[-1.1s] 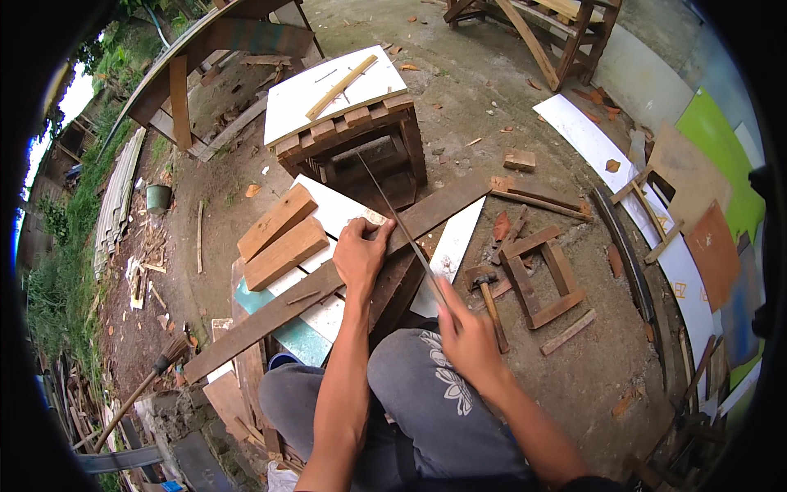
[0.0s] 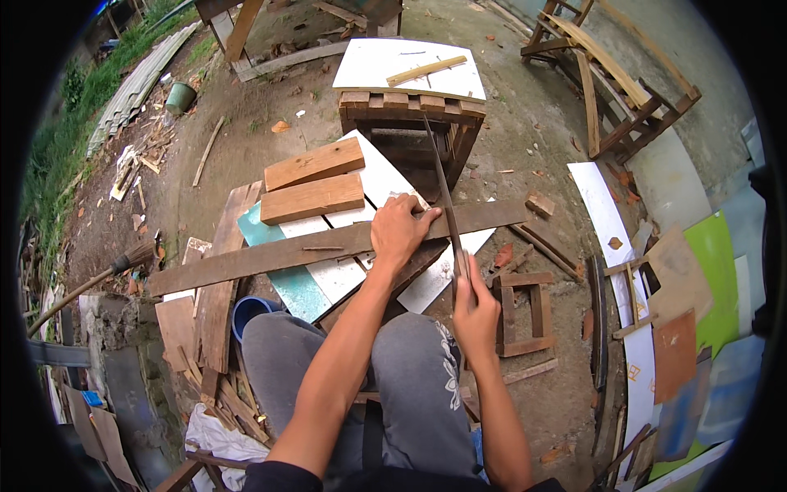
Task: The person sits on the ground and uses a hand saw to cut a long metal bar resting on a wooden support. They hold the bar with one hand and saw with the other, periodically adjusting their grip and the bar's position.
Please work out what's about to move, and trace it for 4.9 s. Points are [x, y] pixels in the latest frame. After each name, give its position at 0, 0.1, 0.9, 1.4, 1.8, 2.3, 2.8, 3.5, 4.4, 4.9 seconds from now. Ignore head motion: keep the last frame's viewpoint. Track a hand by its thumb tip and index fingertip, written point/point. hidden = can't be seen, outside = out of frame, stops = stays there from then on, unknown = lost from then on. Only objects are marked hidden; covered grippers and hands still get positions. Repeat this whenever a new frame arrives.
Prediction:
hand saw: [451, 224] [461, 274] [451, 207] [456, 209] [465, 278] [468, 290] [470, 290] [509, 293] [488, 275] [498, 272]
long brown plank-like bar: [338, 244] [338, 246] [338, 247] [337, 246] [340, 245] [336, 244] [333, 243] [341, 238] [327, 227] [348, 239]
left hand: [439, 211]/[417, 213] [439, 210]/[417, 213] [441, 212]/[421, 212] [441, 210]/[423, 212] [437, 211]/[419, 214] [439, 210]/[420, 214] [440, 212]/[423, 214] [435, 215]/[423, 203] [407, 223]/[395, 213] [419, 250]/[420, 211]
right hand: [463, 291]/[471, 266] [473, 350]/[483, 323] [465, 277]/[473, 252] [472, 291]/[478, 268] [478, 359]/[489, 330] [483, 368]/[494, 340] [481, 362]/[490, 335] [521, 378]/[529, 352] [483, 371]/[507, 331] [498, 351]/[511, 324]

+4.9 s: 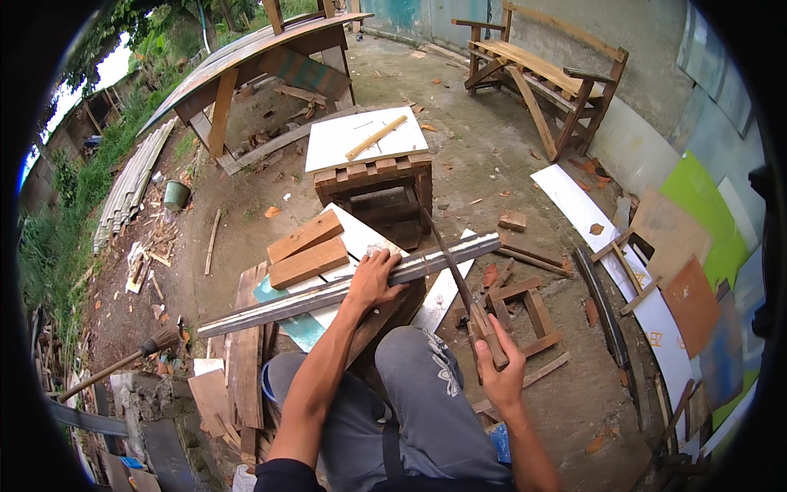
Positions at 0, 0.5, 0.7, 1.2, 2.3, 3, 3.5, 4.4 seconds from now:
hand saw: [461, 283] [455, 302] [455, 308] [442, 280] [425, 248] [458, 265] [457, 279] [457, 300]
left hand: [404, 287]/[398, 256] [418, 274]/[403, 246] [417, 278]/[406, 246] [414, 270]/[402, 242] [402, 271]/[392, 244] [400, 280]/[392, 253] [400, 281]/[401, 251] [408, 270]/[387, 243]
right hand: [479, 345]/[488, 322] [479, 367]/[489, 341] [478, 371]/[489, 343] [469, 339]/[475, 315] [447, 305]/[454, 286] [489, 308]/[490, 293] [495, 334]/[498, 317] [487, 352]/[489, 336]

